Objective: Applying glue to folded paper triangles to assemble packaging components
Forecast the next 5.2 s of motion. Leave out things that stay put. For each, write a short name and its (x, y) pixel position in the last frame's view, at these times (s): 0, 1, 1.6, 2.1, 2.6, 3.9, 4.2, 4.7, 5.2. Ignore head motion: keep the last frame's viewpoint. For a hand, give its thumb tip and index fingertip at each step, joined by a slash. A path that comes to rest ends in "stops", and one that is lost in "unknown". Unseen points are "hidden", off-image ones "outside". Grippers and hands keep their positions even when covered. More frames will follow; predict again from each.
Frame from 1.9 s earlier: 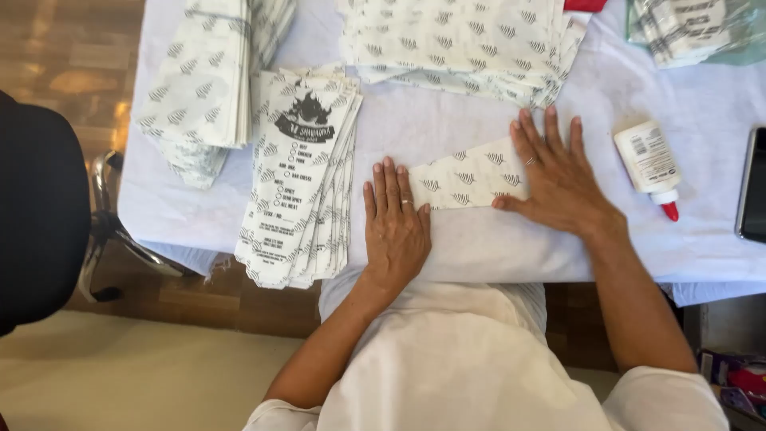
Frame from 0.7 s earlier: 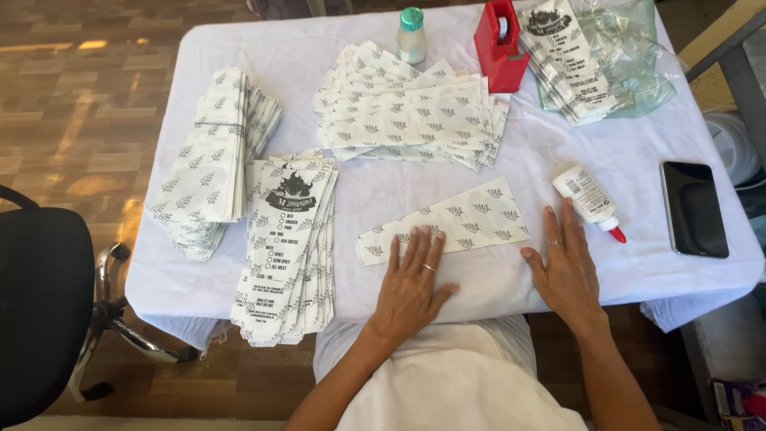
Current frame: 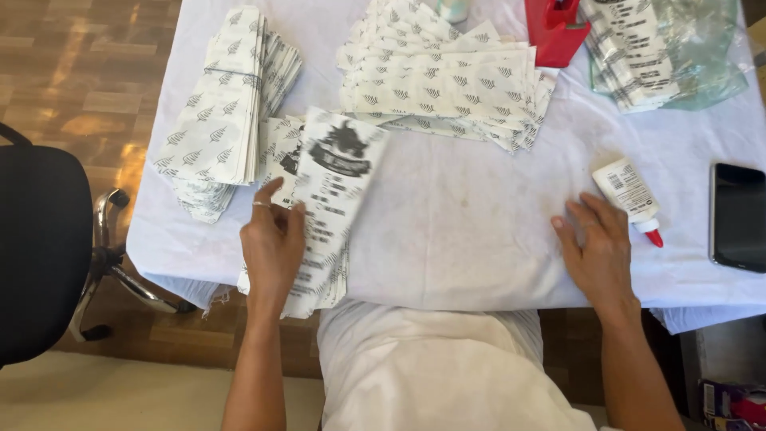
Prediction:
white glue bottle with red tip: (627, 195) (627, 195) (627, 195) (627, 195) (636, 182) (613, 195) (550, 197) (437, 195) (601, 165)
tapered printed paper sleeve: (328, 198) (304, 204) stops
tapered printed paper sleeve: (437, 84) (436, 79) (443, 69) (469, 162) (465, 177) (474, 176) (468, 174) (464, 164) (460, 175)
left hand: (296, 210)/(278, 186) (609, 263)/(633, 224) unknown
right hand: (555, 222)/(570, 204) (469, 117)/(464, 103) (486, 110)/(483, 94) (557, 189)/(561, 167) (620, 199)/(654, 180) (600, 197)/(629, 195) (536, 202)/(562, 191) (429, 207)/(447, 188) (606, 157)/(628, 157)

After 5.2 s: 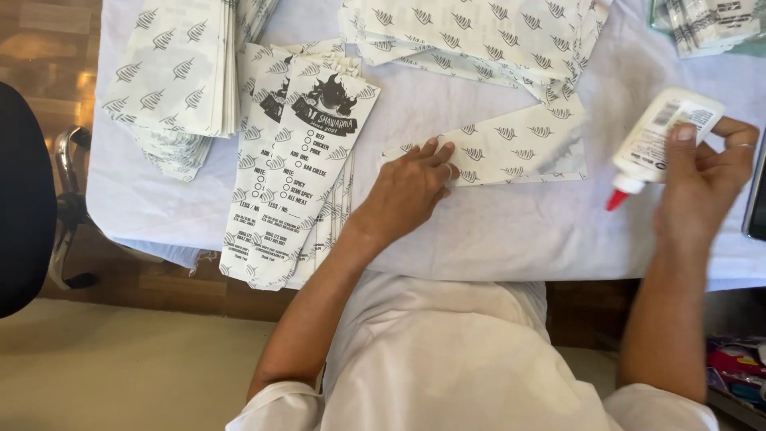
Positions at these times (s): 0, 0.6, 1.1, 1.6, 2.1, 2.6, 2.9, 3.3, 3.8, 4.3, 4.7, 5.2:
white glue bottle with red tip: (662, 138) (668, 162) (668, 162) (668, 162) (668, 162) (668, 162) (668, 162) (668, 162) (668, 162) (668, 162) (668, 162) (672, 155)
tapered printed paper sleeve: (497, 146) (491, 153) (493, 155) (494, 153) (485, 158) (488, 157) (477, 160) (488, 161) (492, 147) (494, 218) (327, 158) (294, 167)
tapered printed paper sleeve: (473, 24) (473, 24) (473, 24) (473, 24) (473, 24) (473, 24) (473, 24) (473, 24) (473, 24) (473, 24) (467, 65) (517, 155)
left hand: (444, 185)/(451, 172) (409, 189)/(412, 189) (409, 188)/(414, 187) (412, 196)/(442, 185) (414, 205)/(431, 188) (474, 160)/(474, 132) (402, 186)/(386, 153) (410, 184)/(423, 144) (467, 209)/(473, 164) (452, 254)/(463, 245) (306, 181)/(294, 171) (447, 189)/(445, 166)
right hand: (672, 129)/(701, 131) (554, 181)/(554, 177) (556, 174)/(558, 180) (560, 175)/(558, 180) (490, 177)/(489, 127) (491, 186)/(494, 120) (493, 195)/(497, 115) (506, 194)/(508, 108) (509, 228)/(534, 144) (550, 129)/(574, 79) (510, 89)/(506, 63) (645, 175)/(692, 139)

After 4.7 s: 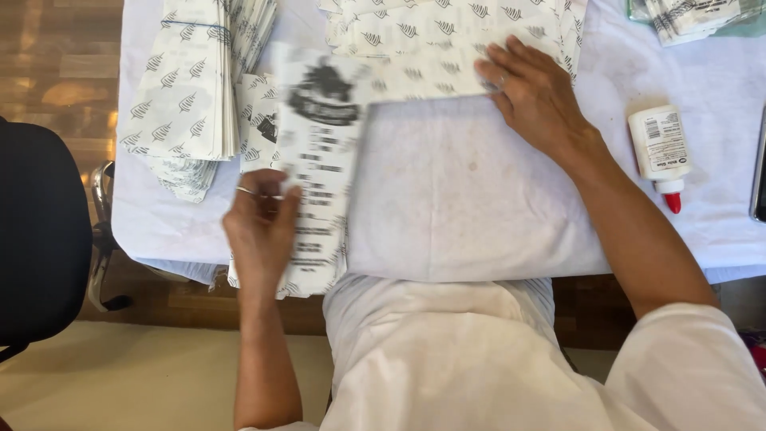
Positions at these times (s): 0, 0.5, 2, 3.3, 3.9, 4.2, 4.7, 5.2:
white glue bottle with red tip: (661, 148) (659, 138) (675, 156) (674, 158) stops
tapered printed paper sleeve: (316, 168) (288, 180) (288, 180) (288, 180) (288, 180) (288, 180) (288, 180) hidden
tapered printed paper sleeve: (449, 69) (502, 151) (505, 151) (498, 153) (495, 154) (496, 156) (495, 235) (282, 175)
tapered printed paper sleeve: hidden (460, 41) (460, 41) (460, 41) (460, 41) (460, 41) (450, 33) (490, 156)
left hand: (299, 191)/(287, 182) (436, 190)/(433, 167) (429, 154)/(426, 161) (442, 215)/(454, 188) (415, 234)/(407, 194) (460, 215)/(440, 194) (430, 255)/(433, 258) (285, 191)/(286, 184)
right hand: (493, 88)/(484, 64) (637, 161)/(681, 121) (658, 159)/(697, 159) (690, 144)/(717, 124) (548, 215)/(577, 161) (583, 182)/(596, 161) (498, 74)/(504, 29) (520, 173)/(516, 161)

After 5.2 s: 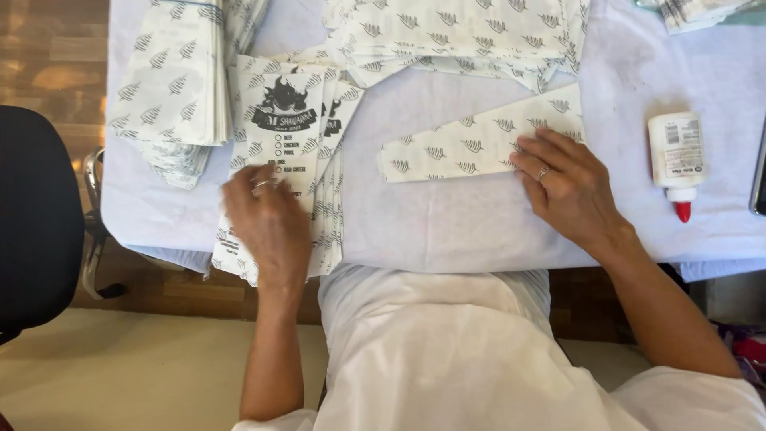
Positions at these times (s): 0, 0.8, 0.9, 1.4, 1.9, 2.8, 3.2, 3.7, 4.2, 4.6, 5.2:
white glue bottle with red tip: (676, 156) (647, 146) (592, 152) (636, 150) (655, 153) (461, 155) (674, 136) (664, 141) stops
tapered printed paper sleeve: (488, 144) (493, 143) (490, 142) (495, 140) (499, 140) (504, 119) (494, 140) (492, 140) (488, 146) (480, 207) (274, 160)
tapered printed paper sleeve: (461, 26) (461, 26) (461, 26) (461, 26) (461, 26) (461, 26) (461, 26) (461, 26) (461, 26) (461, 26) (486, 145)
left hand: (279, 178)/(279, 170) (434, 152)/(427, 158) (432, 148)/(427, 153) (432, 147)/(424, 152) (431, 143)/(420, 154) (427, 132)/(425, 147) (430, 194)/(448, 175) (420, 201)/(443, 174) (444, 208)/(426, 180) (439, 233)/(470, 218) (260, 181)/(234, 164)
right hand: (518, 162)/(515, 150) (642, 154)/(687, 139) (589, 162)/(630, 142) (626, 156)/(664, 143) (645, 157)/(687, 150) (473, 166)/(499, 137) (693, 115)/(701, 105) (459, 234)/(485, 159) (561, 181)/(586, 152) (510, 61)/(520, 19) (510, 176)/(511, 160)

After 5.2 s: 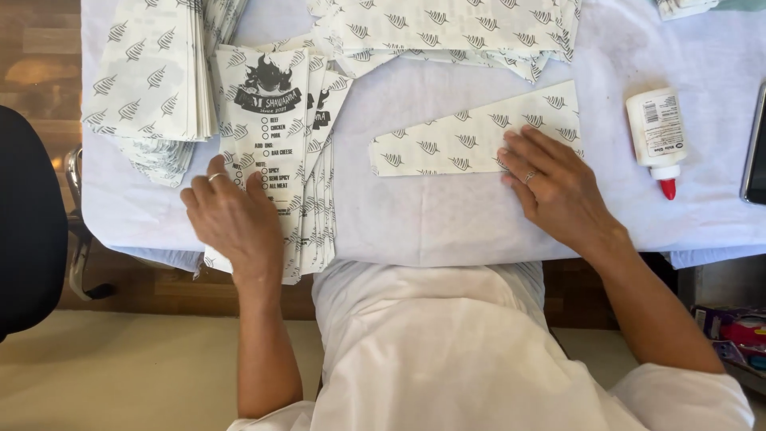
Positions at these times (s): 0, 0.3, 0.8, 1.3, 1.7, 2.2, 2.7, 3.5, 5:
white glue bottle with red tip: (657, 133) (659, 130) (657, 153) (573, 153) (682, 158) (563, 156) (449, 157) (663, 126) (669, 135)
tapered printed paper sleeve: (481, 138) (492, 139) (489, 134) (494, 136) (502, 136) (493, 132) (497, 119) (488, 141) (483, 144)
left hand: (250, 178)/(222, 161) (396, 167)/(392, 153) (432, 155)/(426, 155) (423, 137)/(419, 142) (424, 135)/(417, 144) (420, 130)/(414, 143) (413, 125)/(415, 128) (419, 189)/(439, 175) (391, 184)/(386, 184)
right hand: (505, 169)/(506, 153) (643, 156)/(693, 114) (631, 163)/(669, 144) (547, 170)/(577, 149) (657, 158)/(686, 161) (543, 166)/(569, 148) (436, 174)/(457, 146) (681, 111)/(710, 87) (566, 170)/(565, 177)

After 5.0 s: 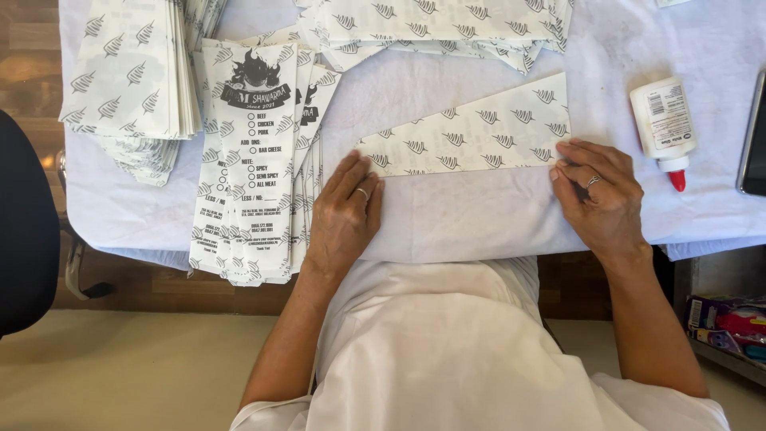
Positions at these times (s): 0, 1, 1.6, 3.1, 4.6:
white glue bottle with red tip: (664, 125) (664, 125) (664, 125) (530, 148) (430, 154)
tapered printed paper sleeve: (473, 136) (463, 145) (373, 172) (265, 162) (265, 162)
tapered printed paper sleeve: (443, 18) (443, 18) (428, 6) (476, 126) (483, 104)
left hand: (379, 180)/(374, 179) (469, 221)/(457, 175) (324, 201)/(335, 200) (401, 137)/(402, 140) (394, 122)/(396, 124)
right hand: (558, 163)/(558, 170) (516, 131)/(519, 96) (476, 50)/(468, 13) (514, 164)/(545, 141) (420, 171)/(439, 148)

